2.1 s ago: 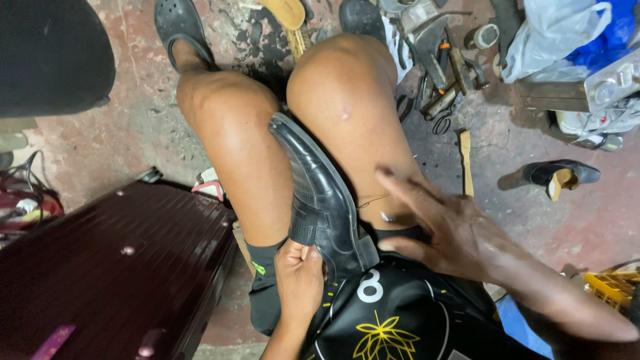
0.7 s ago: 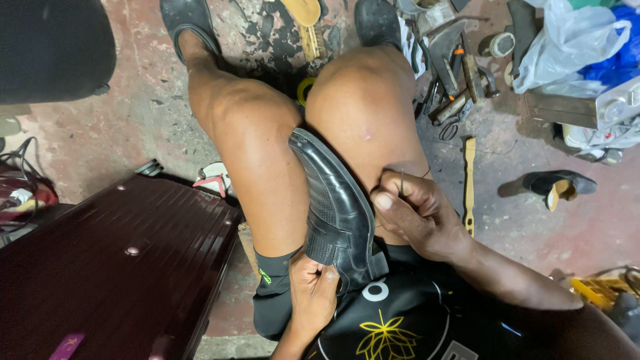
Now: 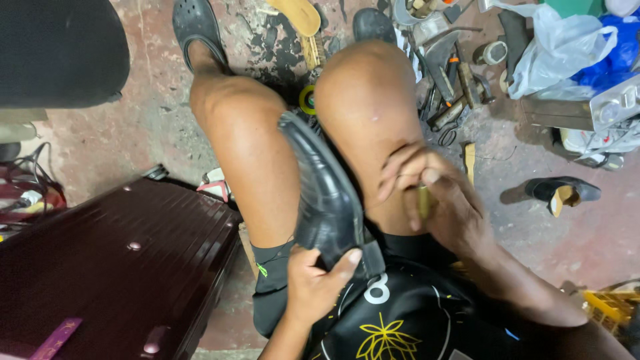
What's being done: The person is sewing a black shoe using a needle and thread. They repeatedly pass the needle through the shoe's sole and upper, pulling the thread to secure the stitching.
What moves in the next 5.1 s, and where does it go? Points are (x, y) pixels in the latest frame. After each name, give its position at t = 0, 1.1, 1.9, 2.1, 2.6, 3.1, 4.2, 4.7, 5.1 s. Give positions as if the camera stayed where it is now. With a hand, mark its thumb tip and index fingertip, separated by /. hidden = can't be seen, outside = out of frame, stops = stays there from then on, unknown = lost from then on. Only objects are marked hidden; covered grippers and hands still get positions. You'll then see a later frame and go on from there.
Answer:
black leather shoe: (328, 200) (325, 220) (332, 191) (328, 187) (331, 199) (335, 194) (338, 201) stops
sewing awl needle: (423, 200) (347, 239) (363, 200) (356, 197) (369, 198) (382, 200) (373, 208) stops
black thread: (400, 165) (421, 164) (421, 164) (421, 164) hidden hidden hidden hidden (421, 166)
left hand: (357, 253)/(351, 246) (310, 281)/(327, 238) (355, 253)/(349, 254) (352, 249)/(348, 250) (299, 258)/(312, 257) (289, 247)/(271, 233) (326, 234)/(340, 230) (332, 241)/(342, 228) (343, 243)/(348, 236)
right hand: (437, 169)/(401, 185) (365, 246)/(334, 231) (392, 202)/(368, 192) (376, 199)/(361, 190) (378, 205)/(372, 201) (381, 205)/(376, 200) (394, 213)/(371, 205) (398, 214)/(376, 207) (387, 220)/(382, 212)

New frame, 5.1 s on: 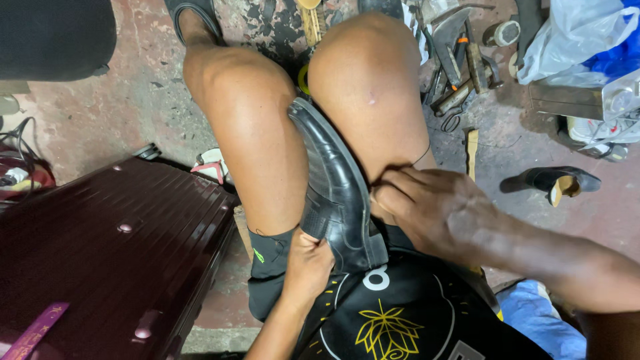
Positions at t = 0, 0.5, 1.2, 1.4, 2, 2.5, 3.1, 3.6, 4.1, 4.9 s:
black leather shoe: (335, 190) (334, 187) (333, 188) (332, 188) (334, 184) (335, 183) (345, 185) (349, 162) (336, 169) (336, 169)
sewing awl needle: (370, 197) (370, 194) (365, 196) (367, 196) hidden hidden (431, 182) (413, 195) (395, 208) (557, 111)
black thread: (424, 153) (424, 152) (423, 152) (419, 156) hidden hidden (393, 179) (396, 191) (401, 185) (406, 179)
left hand: (340, 230)/(345, 224) (336, 228)/(342, 205) (338, 230)/(343, 208) (340, 231)/(345, 217) (331, 221)/(336, 229) (325, 216)/(328, 232) (369, 242)/(345, 223) (365, 200)/(365, 177) (401, 239)/(397, 164) (407, 237)/(382, 157)
right hand: (388, 210)/(383, 202) (393, 200)/(370, 186) (398, 200)/(376, 188) (387, 210)/(373, 189) (376, 197)/(407, 188) (382, 192)/(426, 176) (432, 188)/(469, 184) (403, 250)/(400, 188) (394, 222)/(392, 205) (591, 116)/(580, 85)

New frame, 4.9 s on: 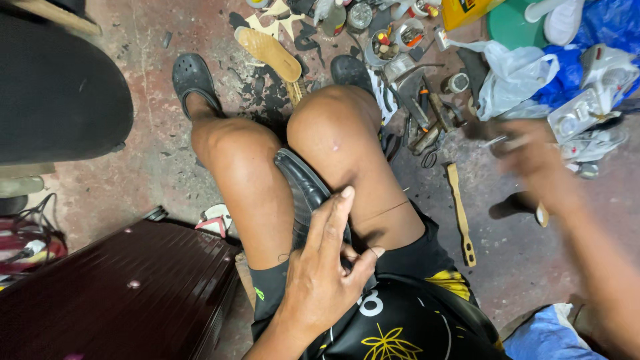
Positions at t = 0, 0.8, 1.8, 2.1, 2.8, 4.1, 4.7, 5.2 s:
black leather shoe: (310, 200) (323, 225) stops
sewing awl needle: (497, 141) (386, 221) (369, 224) (370, 222) (372, 222) (413, 199) (371, 199) hidden
black thread: (385, 211) (364, 221) (407, 193) (397, 200) (367, 219) (367, 220) (366, 191) (374, 173)
left hand: (378, 253)/(344, 187) (322, 275)/(314, 273) (239, 321)/(232, 353) (242, 320)/(239, 318) (323, 278)/(319, 277) (322, 269)/(324, 246) (319, 252)/(330, 242) (319, 269)/(330, 249)
right hand: (522, 142)/(508, 119) (369, 247)/(363, 198) (336, 247)/(338, 205) (343, 244)/(340, 200) (343, 244)/(339, 199) (389, 211)/(392, 212) (347, 200)/(361, 210) (356, 179)/(364, 197)

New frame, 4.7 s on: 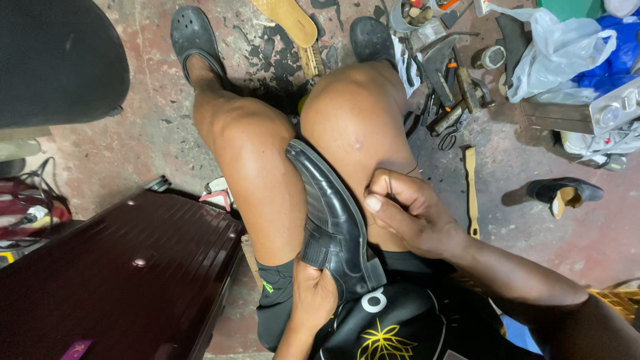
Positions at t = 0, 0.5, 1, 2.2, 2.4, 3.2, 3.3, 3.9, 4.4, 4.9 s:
black leather shoe: (333, 220) (335, 220) (328, 232) (327, 220) (329, 218) (330, 212) (333, 213) (341, 214) (344, 217) (338, 219)
sewing awl needle: (398, 203) hidden hidden (351, 229) (360, 222) (379, 216) (384, 214) (402, 216) (404, 219) (373, 229)
black thread: (388, 186) (401, 169) (379, 203) (402, 182) (402, 182) hidden hidden hidden hidden (414, 161)
left hand: (334, 251)/(346, 239) (331, 265)/(344, 244) (319, 299)/(328, 249) (348, 269)/(346, 258) (357, 267)/(352, 257) (354, 273)/(347, 272) (341, 275)/(339, 268) (311, 271)/(292, 257) (281, 289)/(287, 289) (335, 247)/(341, 229)
right hand: (371, 202)/(385, 214) (384, 180)/(391, 201) (424, 203)/(408, 184) (383, 237)/(359, 224) (390, 226)/(364, 216) (363, 220)/(362, 216) (367, 222)/(362, 216) (380, 221)/(379, 216) (390, 223)/(379, 216) (386, 232)/(371, 225)

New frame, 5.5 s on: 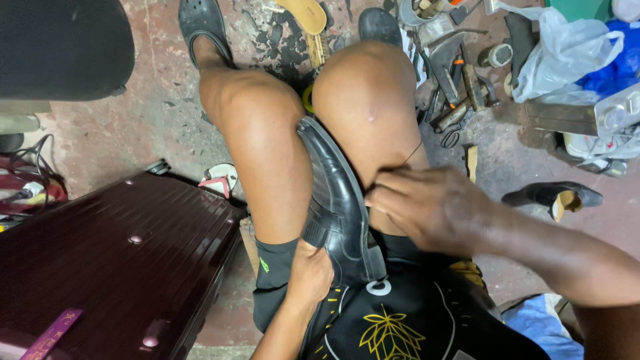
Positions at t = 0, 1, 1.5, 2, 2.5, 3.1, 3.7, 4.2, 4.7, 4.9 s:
black leather shoe: (338, 203) (342, 201) (339, 171) (339, 181) (337, 180) (343, 176) (341, 202) stops
sewing awl needle: hidden hidden hidden (450, 212) hidden hidden (417, 195) (410, 208) (392, 205) (395, 200)
black thread: (412, 153) (399, 184) (403, 194) (396, 220) (403, 189) (390, 196) (394, 194) (380, 202) (381, 196) (381, 194)
left hand: (338, 238)/(343, 221) (304, 249)/(294, 240) (380, 207)/(380, 200) (395, 234)/(398, 177) (393, 240)/(370, 170) (400, 231)/(373, 161) (336, 259)/(323, 252) (245, 269)/(263, 283) (261, 284)/(256, 305) (251, 283)/(265, 288)
right hand: (388, 210)/(372, 200) (429, 179)/(470, 176) (409, 241)/(415, 204) (412, 228)/(410, 213) (561, 112)/(563, 114) (424, 206)/(414, 181) (428, 191)/(411, 160) (379, 226)/(385, 175) (357, 222)/(361, 173) (361, 221)/(361, 172)

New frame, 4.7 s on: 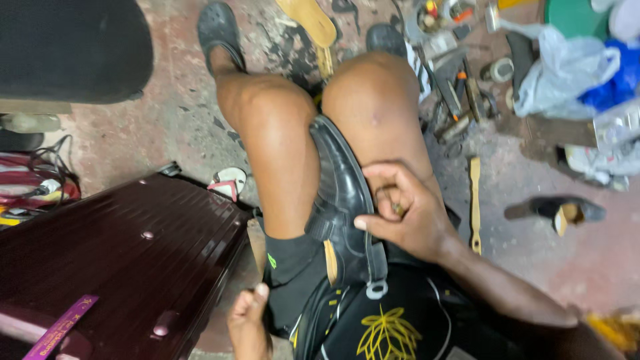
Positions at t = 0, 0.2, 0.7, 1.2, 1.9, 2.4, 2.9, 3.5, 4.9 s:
sewing awl needle: (396, 206) (399, 202) (398, 203) (409, 209) (438, 202) hidden hidden hidden (368, 196)
black thread: (386, 197) (386, 195) (387, 191) (394, 192) (389, 204) (427, 157) (417, 154) (390, 178) (407, 151)
left hand: (267, 283)/(262, 304) (257, 283)/(270, 288) (301, 281)/(294, 256) (330, 241)/(341, 230) (334, 252)/(342, 229) (329, 237)/(347, 227) (333, 248)/(343, 259) (336, 260)/(342, 223) (358, 252)/(351, 255)
right hand: (362, 222)/(367, 175) (367, 221)/(367, 174) (366, 221)/(366, 175) (387, 239)/(394, 159) (411, 205)/(416, 201) (416, 157)/(420, 179) (391, 150)/(408, 171) (441, 162)/(419, 155) (393, 202)/(372, 192)

